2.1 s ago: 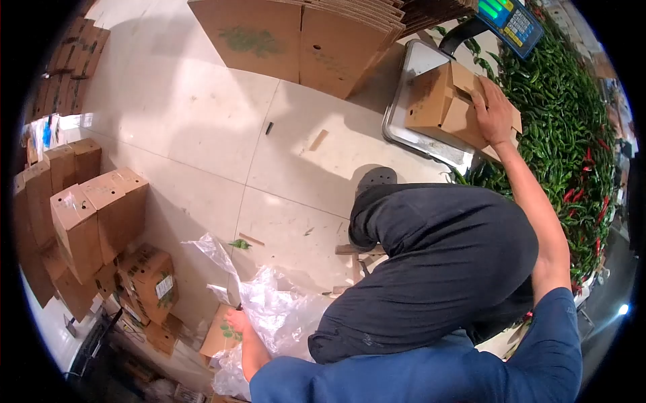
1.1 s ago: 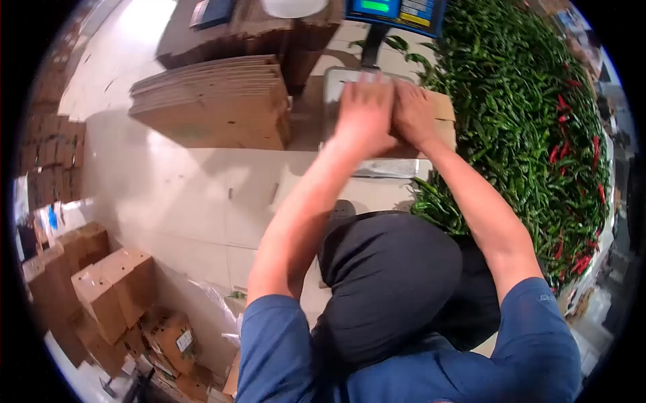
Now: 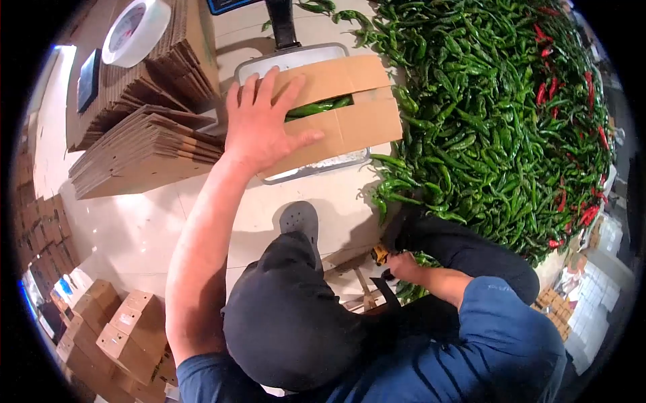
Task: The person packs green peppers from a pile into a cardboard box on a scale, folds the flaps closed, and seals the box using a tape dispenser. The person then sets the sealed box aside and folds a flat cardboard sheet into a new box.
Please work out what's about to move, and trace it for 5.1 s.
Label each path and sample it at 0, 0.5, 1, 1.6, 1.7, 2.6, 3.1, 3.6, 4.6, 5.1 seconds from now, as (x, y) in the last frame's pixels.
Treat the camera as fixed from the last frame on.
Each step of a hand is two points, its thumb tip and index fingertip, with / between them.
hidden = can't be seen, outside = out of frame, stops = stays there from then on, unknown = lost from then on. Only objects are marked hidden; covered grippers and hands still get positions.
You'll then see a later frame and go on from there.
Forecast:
cardboard box of green peppers: (318, 111) (321, 113) (322, 122) (322, 128) (320, 128) (320, 132) (326, 122) (329, 114) stops
yellow tape dispenser: (387, 262) (390, 254) (367, 46) (317, 17) (314, 8) (333, 24) (336, 102) (336, 105) (331, 100) (336, 102)
left hand: (313, 132)/(299, 76) (316, 135)/(299, 78) (315, 136)/(301, 81) (312, 122)/(301, 85) (314, 121)/(301, 85) (322, 110)/(308, 77) (314, 107)/(295, 66) (307, 107)/(293, 68) (278, 89)/(265, 76) (227, 99)/(274, 92)
right hand: (393, 267)/(393, 259) (403, 262)/(400, 241) (381, 94)/(390, 46) (342, 62)/(355, 38) (339, 57)/(353, 37) (343, 71)/(358, 49) (357, 113)/(363, 72) (354, 138)/(357, 78) (350, 134)/(353, 75) (360, 133)/(357, 79)

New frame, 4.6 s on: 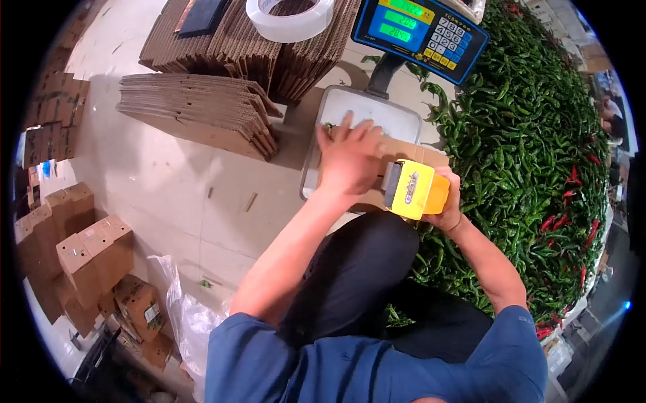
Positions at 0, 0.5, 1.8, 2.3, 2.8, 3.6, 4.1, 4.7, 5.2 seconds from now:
yellow tape dispenser: (416, 190) (419, 190) (405, 187) (372, 176) (371, 176) (370, 178) (370, 177) (430, 192) (430, 189)
left hand: (375, 149)/(371, 130) (370, 164)/(395, 173) (251, 148)/(253, 148) (288, 152)/(291, 149) (316, 152)/(315, 151) (299, 133)/(326, 117) (335, 200)/(335, 128) (335, 187)/(346, 137) (375, 192)/(402, 137)
right hand: (406, 211)/(433, 172) (412, 212)/(431, 173) (403, 209)/(429, 171) (403, 189)/(408, 165) (399, 194)/(404, 164) (389, 197)/(405, 164) (392, 198)/(408, 163) (452, 199)/(461, 181) (460, 199)/(468, 183)

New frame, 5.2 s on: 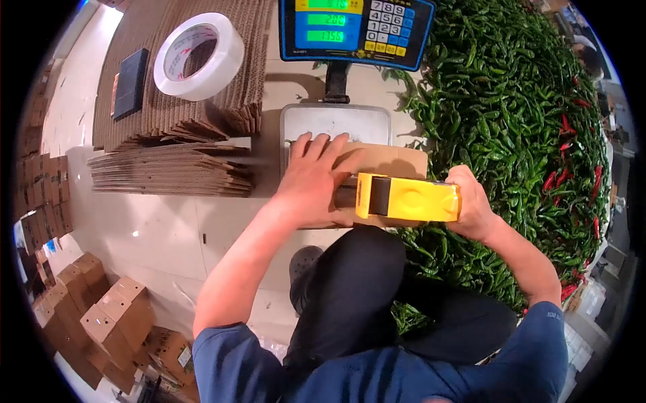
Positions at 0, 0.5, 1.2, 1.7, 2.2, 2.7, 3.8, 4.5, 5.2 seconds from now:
cardboard box of green peppers: (355, 183) (358, 187) (365, 186) (396, 185) (395, 187) (429, 184) (460, 197) (436, 197) (454, 195)
yellow tape dispenser: (407, 198) (456, 206) (430, 198) (441, 201) (457, 204) (404, 193) (430, 187) (464, 161) (445, 206)
left hand: (348, 217)/(361, 153) (352, 214)/(363, 163) (420, 214)/(431, 167) (420, 213)/(430, 177) (417, 213)/(431, 179) (425, 210)/(440, 171) (419, 191)/(442, 155) (422, 167)/(416, 150) (422, 212)/(431, 208)
right hand: (442, 200)/(446, 184) (485, 207)/(490, 191) (435, 201)/(445, 178) (456, 201)/(467, 184) (482, 205)/(490, 193) (413, 195)/(427, 174) (418, 197)/(414, 187) (463, 184)/(467, 168) (450, 207)/(442, 187)

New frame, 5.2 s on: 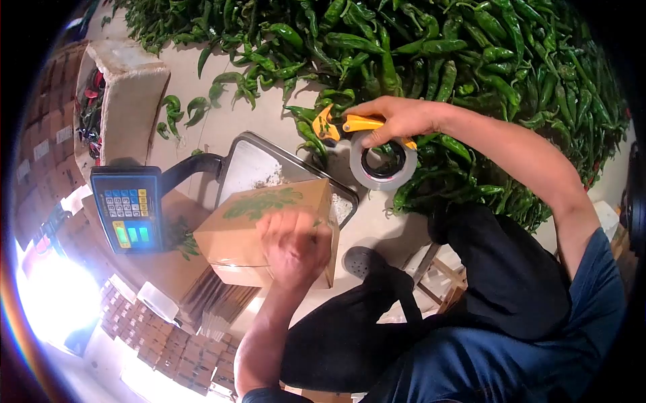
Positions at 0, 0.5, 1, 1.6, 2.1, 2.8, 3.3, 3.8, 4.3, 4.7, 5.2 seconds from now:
cardboard box of green peppers: (268, 232) (264, 240) (263, 236) (255, 244) (254, 243) (257, 237) (263, 232) (271, 236) (275, 232) (282, 232) (271, 224)
yellow tape dispenser: (365, 143) (297, 167) (393, 207) (324, 146) (286, 167) (305, 171) (363, 194) (317, 174) (355, 195) (323, 160) (391, 180)
left hand: (314, 224)/(311, 217) (322, 257)/(278, 231) (323, 251)/(276, 222) (324, 254)/(276, 228) (324, 256)/(277, 227) (325, 255)/(277, 224) (323, 251)/(276, 225) (287, 214)/(233, 204) (290, 214)/(237, 206) (289, 217)/(237, 208) (227, 246)/(199, 238)
right hand: (363, 148)/(345, 121) (281, 174)/(272, 168) (379, 222)/(366, 212) (297, 134)/(313, 143) (266, 179)/(268, 169) (298, 198)/(296, 186) (342, 206)/(331, 184) (294, 179)/(297, 160) (335, 209)/(327, 188) (328, 191)/(315, 179) (384, 191)/(366, 173)

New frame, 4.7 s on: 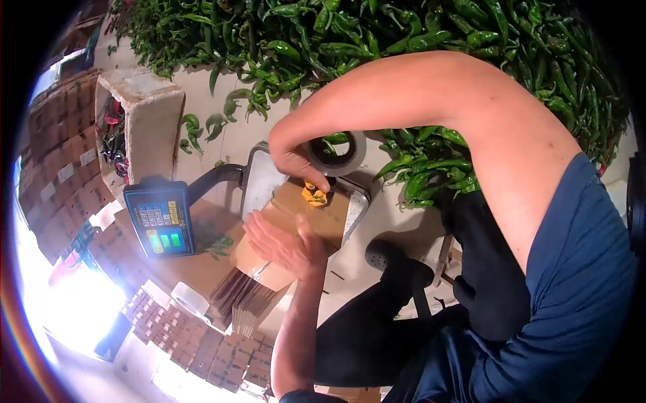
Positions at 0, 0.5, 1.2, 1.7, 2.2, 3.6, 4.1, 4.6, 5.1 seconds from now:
cardboard box of green peppers: (295, 230) (287, 223) (280, 242) (266, 249) (265, 251) (279, 249) (289, 251) (279, 258) (276, 259)
yellow tape dispenser: (328, 163) (392, 175) (310, 216) (304, 174) (346, 214) (376, 249) (358, 216) (338, 209) (350, 187)
left hand: (300, 216)/(255, 211) (248, 245)/(225, 239) (240, 275)/(247, 261) (230, 278)/(222, 273) (228, 277)/(223, 274) (247, 269)/(222, 265) (264, 289)/(271, 274) (270, 291)/(286, 267) (273, 292)/(289, 265)
right hand: (333, 190)/(324, 180) (383, 186)/(369, 171) (315, 235)/(297, 213) (287, 178)/(282, 162) (323, 223)/(318, 212) (362, 250)/(346, 227) (342, 226)/(330, 211) (331, 211)/(320, 186) (343, 212)/(329, 198)

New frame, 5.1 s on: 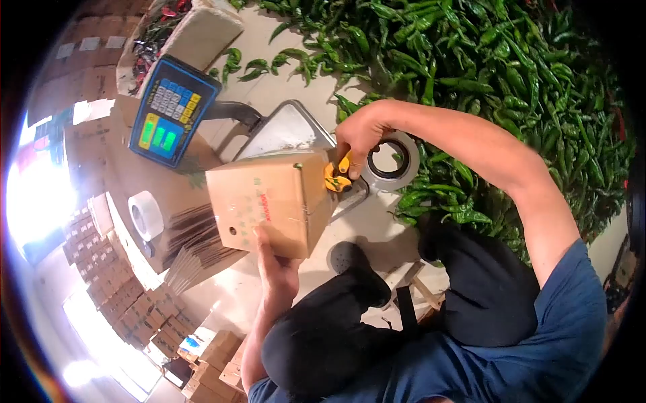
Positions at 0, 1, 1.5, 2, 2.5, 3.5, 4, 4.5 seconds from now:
cardboard box of green peppers: (271, 201) (276, 236) (296, 270) (257, 317) (242, 301) (228, 289) (221, 301) (221, 301)
yellow tape dispenser: (368, 166) (365, 246) stops
flat cardboard sheet: hidden (216, 262) (216, 262) (216, 262) (216, 262) (215, 259) (246, 242) (254, 256)
left hand: (254, 232)/(276, 217) (246, 271)/(238, 264) (282, 286)/(284, 271) (269, 332)/(264, 318) (250, 313)/(255, 320) (238, 305)/(242, 308) (208, 329)/(195, 329) (195, 332)/(188, 329)
right hand: (359, 181)/(344, 169) (337, 168)/(351, 164) (298, 273)/(303, 250) (247, 323)/(238, 305) (207, 276)/(177, 260) (206, 277)/(187, 275) (283, 254)/(266, 245) (277, 276)/(266, 265)

